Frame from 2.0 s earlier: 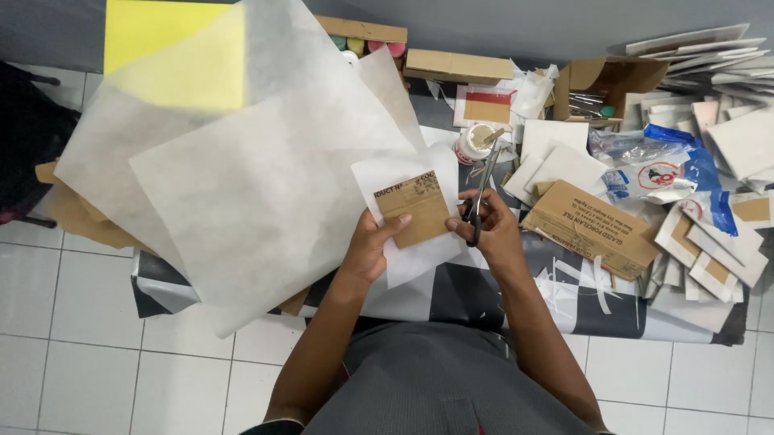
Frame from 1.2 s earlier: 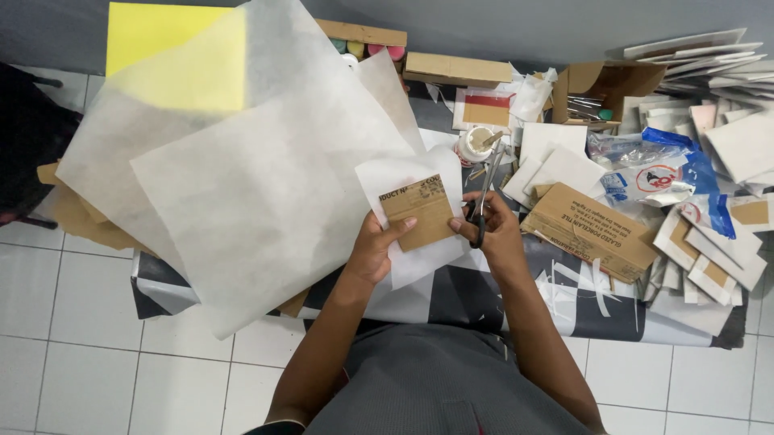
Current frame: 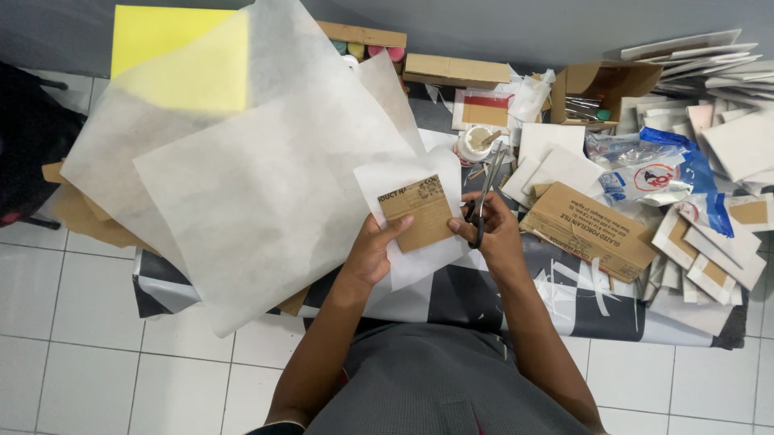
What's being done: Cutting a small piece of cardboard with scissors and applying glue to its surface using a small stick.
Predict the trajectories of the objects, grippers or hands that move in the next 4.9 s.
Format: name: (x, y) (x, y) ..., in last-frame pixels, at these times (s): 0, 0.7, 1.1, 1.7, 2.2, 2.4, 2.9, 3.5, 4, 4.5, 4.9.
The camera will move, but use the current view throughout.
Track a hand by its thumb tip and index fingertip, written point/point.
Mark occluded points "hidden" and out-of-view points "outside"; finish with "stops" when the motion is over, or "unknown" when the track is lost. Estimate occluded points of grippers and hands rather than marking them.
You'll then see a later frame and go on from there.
brown cardboard square on white paper: (417, 213) (421, 211) (407, 183) (386, 154) (387, 155) (414, 193) (423, 227) stops
black-handled scissors: (483, 198) (487, 198) (510, 212) (443, 271) (458, 256) (516, 241) (503, 263) (479, 253) (475, 250) (473, 246) (474, 242)
left hand: (415, 215)/(409, 195) (424, 223)/(418, 190) (409, 189)/(392, 159) (390, 167)/(357, 144) (381, 159)/(352, 142) (414, 205)/(395, 162) (414, 243)/(414, 202) (417, 242)/(418, 204) (414, 239)/(414, 202) stops
right hand: (452, 223)/(467, 198) (457, 221)/(472, 197) (480, 232)/(488, 209) (438, 297)/(414, 268) (439, 287)/(432, 248) (497, 275)/(491, 235) (503, 308)/(484, 268) (468, 298)/(464, 250) (460, 293)/(462, 249) (453, 286)/(458, 248) (454, 279)/(461, 248)

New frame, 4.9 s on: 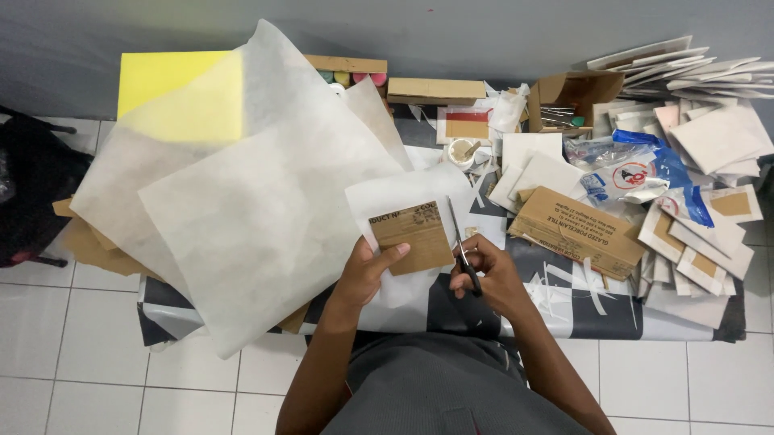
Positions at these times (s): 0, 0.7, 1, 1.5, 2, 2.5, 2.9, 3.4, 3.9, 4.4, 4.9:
brown cardboard square on white paper: (411, 238) (409, 238) (411, 243) (412, 243) (415, 244) (412, 242) (403, 265) (400, 281) (403, 287) (403, 281) (406, 280)
black-handled scissors: (463, 251) (462, 248) (463, 247) (463, 245) (465, 245) (467, 251) (516, 276) (506, 279) (493, 272) (496, 258) (497, 251)
left hand: (406, 246)/(405, 211) (406, 248)/(404, 214) (407, 251)/(406, 218) (408, 254)/(408, 221) (410, 254)/(411, 220) (408, 253)/(407, 220) (387, 273)/(400, 243) (387, 283)/(402, 261) (388, 289)/(408, 268) (389, 283)/(409, 259) (389, 286)/(407, 256)
right hand: (447, 287)/(452, 258) (445, 282)/(451, 253) (446, 283)/(452, 254) (448, 281)/(453, 253) (449, 277)/(454, 253) (459, 291)/(457, 257) (552, 314)/(508, 290) (542, 319)/(485, 294) (525, 311)/(473, 283) (514, 302)/(491, 268) (516, 292)/(507, 265)

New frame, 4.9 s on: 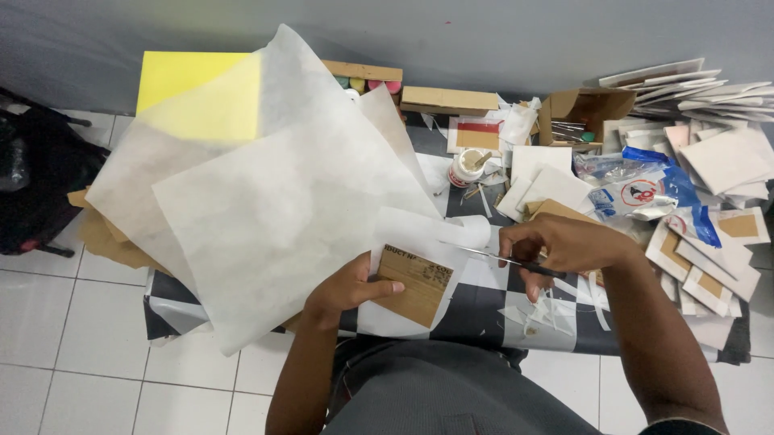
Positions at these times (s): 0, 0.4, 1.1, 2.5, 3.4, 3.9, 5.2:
brown cardboard square on white paper: (414, 284) (416, 283) (417, 282) (423, 289) (431, 297) (425, 264) (461, 260)
black-handled scissors: (505, 259) (505, 257) (493, 252) (478, 252) (474, 250) (503, 228) (500, 225)
left hand: (397, 289)/(416, 260) (402, 285)/(420, 258) (403, 286)/(422, 254) (406, 291)/(427, 262) (416, 297)/(438, 270) (416, 266)/(422, 235) (450, 264)/(460, 247)
right hand: (523, 300)/(514, 273) (523, 295)/(514, 269) (512, 292)/(499, 264) (496, 291)/(484, 263) (490, 288)/(480, 260) (521, 266)/(490, 233) (477, 257)/(481, 226)

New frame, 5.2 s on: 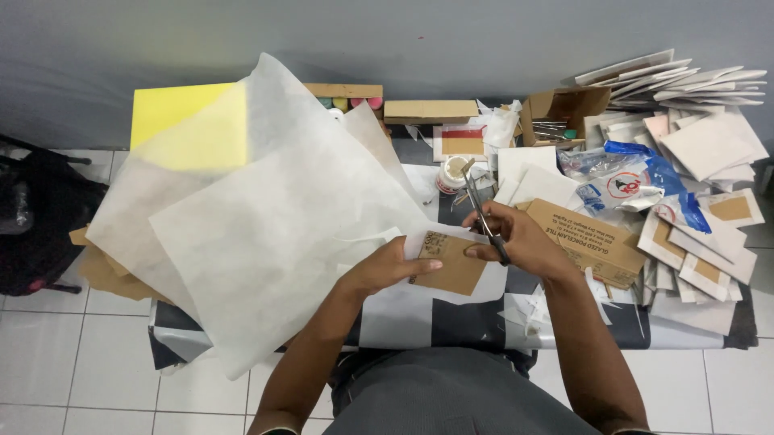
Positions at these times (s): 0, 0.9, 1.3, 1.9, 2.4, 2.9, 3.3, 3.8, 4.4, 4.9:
brown cardboard square on white paper: (451, 263) (406, 224) (399, 221) (404, 224) (401, 225) (400, 223) (399, 223) (399, 228) (399, 228) (402, 237)
black-handled scissors: (486, 226) (478, 268) (465, 294) (465, 278) (471, 275) (474, 274) (476, 270) (470, 261) (465, 244) (461, 226)
left hand: (440, 268)/(450, 251) (396, 227)/(394, 199) (389, 226)/(385, 197) (394, 228)/(389, 201) (393, 229)/(386, 202) (390, 228)/(383, 203) (388, 227)/(381, 202) (389, 232)/(380, 203) (389, 234)/(380, 206) (394, 243)/(386, 211)
right hand: (467, 259)/(468, 228) (487, 303)/(453, 269) (473, 326)/(437, 296) (467, 316)/(442, 281) (473, 310)/(449, 278) (465, 308)/(457, 277) (464, 304)/(462, 281) (456, 292)/(454, 270) (448, 272)/(452, 256) (444, 252)/(450, 243)

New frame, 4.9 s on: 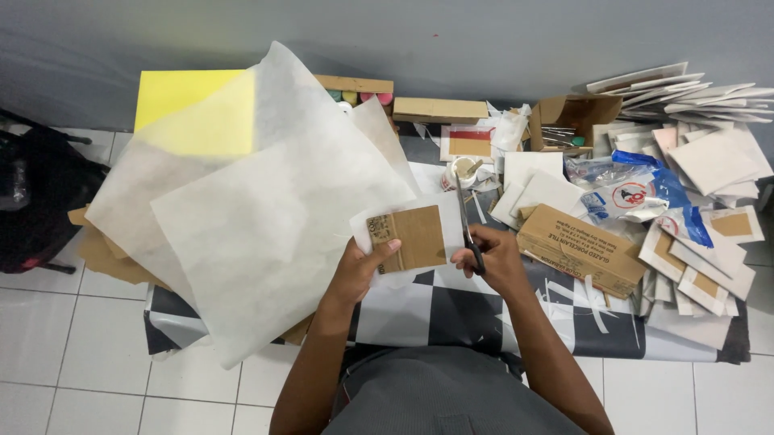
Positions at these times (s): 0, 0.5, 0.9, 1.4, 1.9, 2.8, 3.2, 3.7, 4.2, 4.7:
brown cardboard square on white paper: (408, 239) (410, 235) (422, 253) (422, 235) (417, 222) (388, 191) (388, 186) (387, 186) (391, 187) (400, 188)
black-handled scissors: (467, 231) (482, 227) (475, 217) (470, 195) (467, 179) (467, 221) (451, 250) (452, 249) (454, 253) (460, 255)
left hand: (400, 245)/(393, 212) (403, 244)/(396, 216) (383, 232)/(415, 229) (424, 239)/(428, 222) (420, 228)/(414, 208) (390, 193)/(380, 172) (391, 188)/(380, 164) (391, 189)/(379, 163) (394, 190)/(380, 165) (403, 189)/(390, 164)
right hand: (448, 256)/(455, 248) (440, 244)/(454, 223) (455, 244)/(459, 222) (448, 221)/(450, 196) (443, 207)/(447, 177) (453, 250)/(447, 218) (438, 283)/(431, 250) (436, 278)/(433, 249) (439, 281)/(437, 253) (444, 282)/(444, 257)

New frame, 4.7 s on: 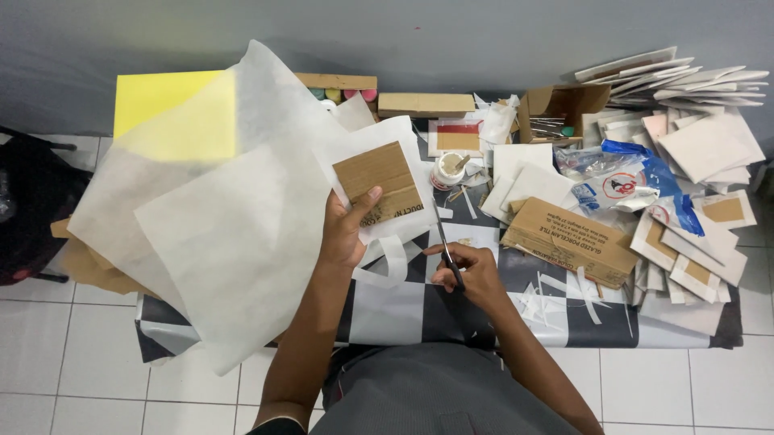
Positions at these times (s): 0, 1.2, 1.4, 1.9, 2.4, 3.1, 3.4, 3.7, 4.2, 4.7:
brown cardboard square on white paper: (379, 185) (391, 191) (390, 189) (390, 192) (391, 194) (391, 193) (393, 196) (392, 196) (396, 199) (396, 202)
left hand: (381, 186)/(368, 160) (395, 194)/(381, 165) (394, 191)/(379, 163) (393, 194)/(381, 167) (394, 197)/(384, 170) (394, 197)/(385, 170) (396, 201)/(385, 174) stops

